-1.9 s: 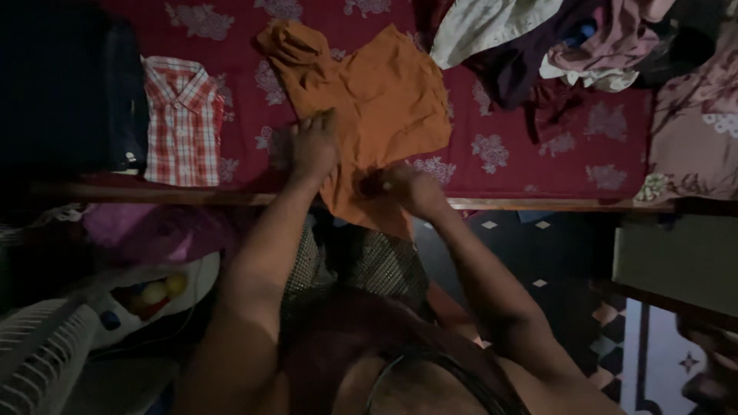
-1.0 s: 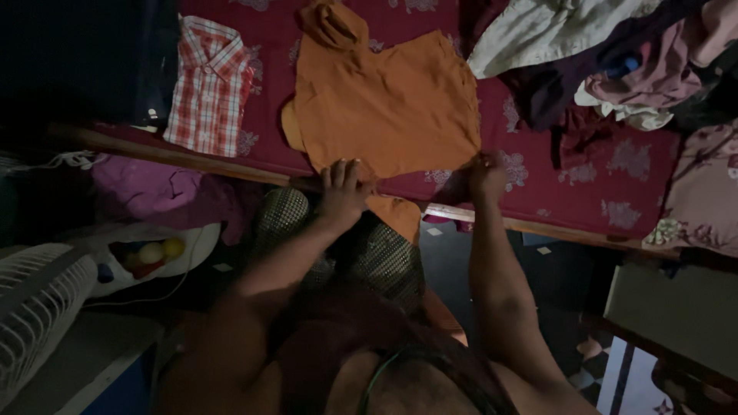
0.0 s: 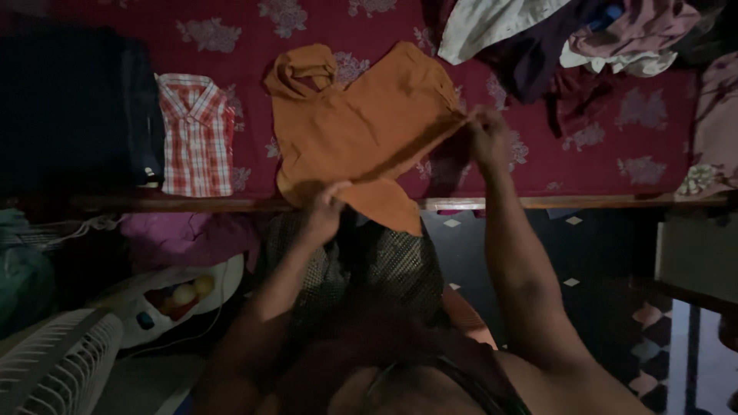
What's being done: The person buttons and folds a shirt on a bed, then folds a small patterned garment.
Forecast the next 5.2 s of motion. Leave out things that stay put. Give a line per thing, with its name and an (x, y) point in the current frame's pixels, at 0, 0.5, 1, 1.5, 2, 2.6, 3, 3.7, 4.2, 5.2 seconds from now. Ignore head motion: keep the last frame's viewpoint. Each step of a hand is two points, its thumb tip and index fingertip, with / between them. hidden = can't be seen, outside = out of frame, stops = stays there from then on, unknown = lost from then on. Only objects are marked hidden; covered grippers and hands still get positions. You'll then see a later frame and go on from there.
orange shirt with white leaf print: (360, 129) (354, 98) (352, 113) (352, 112) (354, 112) (346, 111) (355, 119) (361, 106) (358, 117) (365, 114)
left hand: (344, 193)/(350, 184) (291, 117)/(273, 101) (353, 172)/(339, 137) (349, 173)/(338, 137) (310, 179)/(301, 145) (305, 115)/(279, 89) (300, 97)/(271, 71) (349, 165)/(347, 133) (351, 180)/(347, 141) (364, 171)/(353, 139)
right hand: (472, 121)/(473, 115) (439, 72)/(444, 58) (384, 125)/(385, 96) (377, 169)/(379, 155) (443, 61)/(438, 61) (395, 83)/(391, 66) (378, 69)/(373, 50) (398, 117)/(401, 98) (386, 103)/(388, 74) (407, 100)/(405, 88)

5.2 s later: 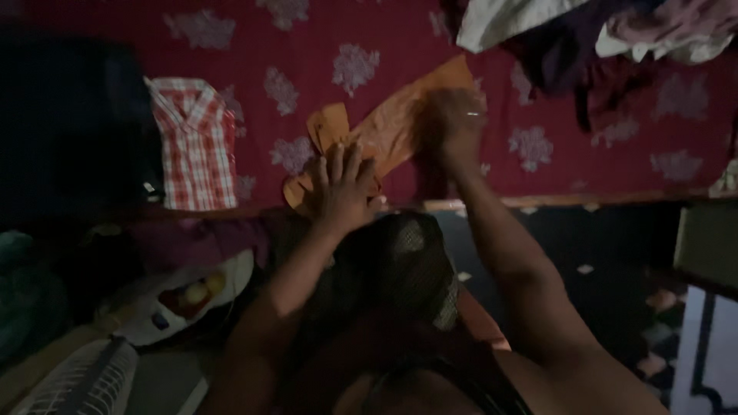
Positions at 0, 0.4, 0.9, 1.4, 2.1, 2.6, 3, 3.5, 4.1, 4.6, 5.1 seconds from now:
orange shirt with white leaf print: (386, 133) (384, 137) (391, 132) (393, 155) (385, 146) (366, 168) (354, 180) (358, 187) (322, 182) (131, 155) (178, 147)
left hand: (384, 197)/(373, 160) (381, 207)/(379, 163) (350, 208)/(326, 172) (342, 192)/(331, 169) (339, 187)/(332, 166) (308, 186)/(307, 178) (317, 193)/(311, 179) (309, 188)/(305, 176) (268, 213)/(246, 195) (123, 238)/(154, 212) (155, 201)/(155, 190)
right hand: (435, 116)/(433, 102) (417, 104)/(431, 75) (323, 130)/(322, 110) (480, 109)/(487, 104) (444, 94)/(469, 81) (403, 152)/(401, 141) (353, 209)/(351, 183) (388, 173)/(398, 142) (352, 153)/(346, 149) (165, 212)/(133, 197) (230, 223)/(218, 203)

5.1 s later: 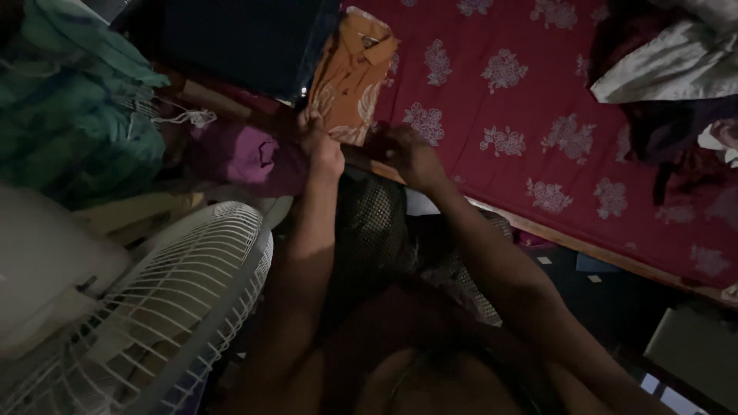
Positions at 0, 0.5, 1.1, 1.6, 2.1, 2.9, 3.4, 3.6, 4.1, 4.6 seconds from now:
orange shirt with white leaf print: (352, 78) (379, 77) (382, 73) (374, 83) stops
small white patterned shirt: (671, 63) (671, 63) (671, 63) (671, 63) (671, 63) (691, 83) (720, 36) (622, 75) (573, 140) (552, 174)
left hand: (317, 112)/(316, 103) (382, 120)/(365, 94) (434, 98)/(415, 61) (491, 172)/(486, 117) (490, 168)/(489, 112) (486, 172)/(485, 116) (496, 169)/(494, 116) (512, 156)/(520, 109) (494, 166)/(500, 156) (514, 218)/(518, 181)
right hand: (390, 154)/(388, 134) (433, 181)/(436, 165) (582, 171)/(581, 168) unknown

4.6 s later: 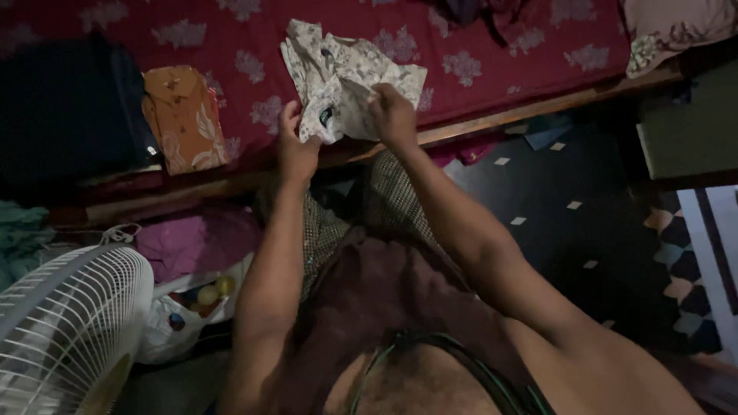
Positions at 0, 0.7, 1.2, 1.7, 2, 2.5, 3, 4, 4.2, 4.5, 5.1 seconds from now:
small white patterned shirt: (349, 83) (303, 98) (285, 99) (272, 97) (276, 104) (296, 102) (297, 102) (285, 106) (284, 107) (287, 105) (295, 106)
left hand: (318, 134)/(296, 105) (317, 139)/(304, 109) (302, 140)/(294, 123) (311, 134)/(299, 117) (311, 127)/(309, 126) (328, 140)/(330, 132) (335, 146)/(333, 136) (326, 138)/(325, 131) (326, 138)/(326, 131) (329, 139)/(330, 131) (333, 140)/(336, 132)
right hand: (370, 99)/(375, 88) (335, 148)/(330, 132) (327, 139)/(326, 127) (323, 129)/(321, 118) (331, 121)/(328, 98) (338, 141)/(338, 136) (340, 143)/(333, 139) (341, 140)/(339, 133) (338, 144)/(336, 134) (339, 145)/(336, 136) (342, 138)/(340, 140)

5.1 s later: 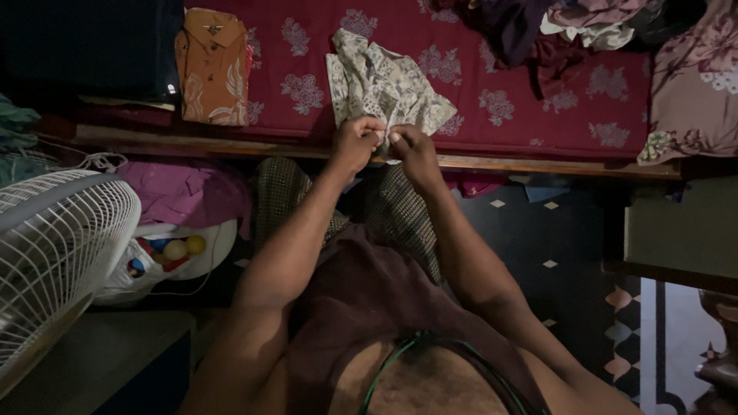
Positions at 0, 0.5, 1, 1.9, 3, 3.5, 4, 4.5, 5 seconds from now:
left hand: (380, 135)/(385, 128) (379, 128)/(384, 124) (379, 132)/(380, 127) (373, 126)/(373, 119) (388, 122)/(383, 106) (381, 130)/(382, 115) (380, 127)/(379, 120) (376, 127)/(378, 118) (381, 123)/(380, 106)
right hand: (392, 135)/(388, 136) (391, 136)/(388, 131) (395, 140)/(389, 133) (385, 135)/(389, 129) (397, 122)/(395, 111) (396, 123)/(395, 106) (389, 130)/(395, 109) (384, 132)/(391, 114) (388, 131)/(387, 112)

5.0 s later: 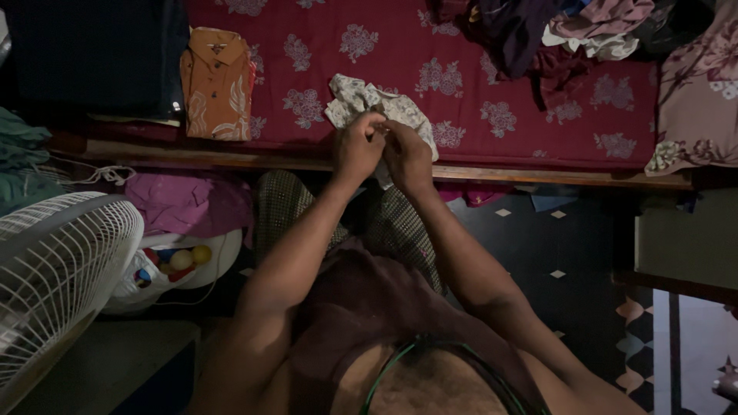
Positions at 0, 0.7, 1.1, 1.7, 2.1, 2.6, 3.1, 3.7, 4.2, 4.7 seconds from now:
small white patterned shirt: (378, 111) (380, 116) (378, 118) (371, 98) (362, 108) (359, 109) (359, 107) (357, 104) (358, 98) (358, 96)
left hand: (381, 133)/(380, 117) (371, 126)/(374, 115) (368, 122)/(367, 109) (372, 128)/(366, 109) (369, 159)/(368, 144) (364, 160)/(367, 147) (367, 157)/(370, 149) (364, 152)/(368, 144) (365, 142)/(365, 133) (361, 129)/(361, 117)
right hand: (387, 142)/(386, 124) (382, 148)/(390, 140) (408, 104)/(407, 108) (390, 122)/(394, 123) (379, 156)/(379, 160) (377, 156)/(376, 155) (372, 158)/(371, 155) (373, 155)/(376, 150) (374, 148)/(374, 141) (371, 151)/(378, 143)

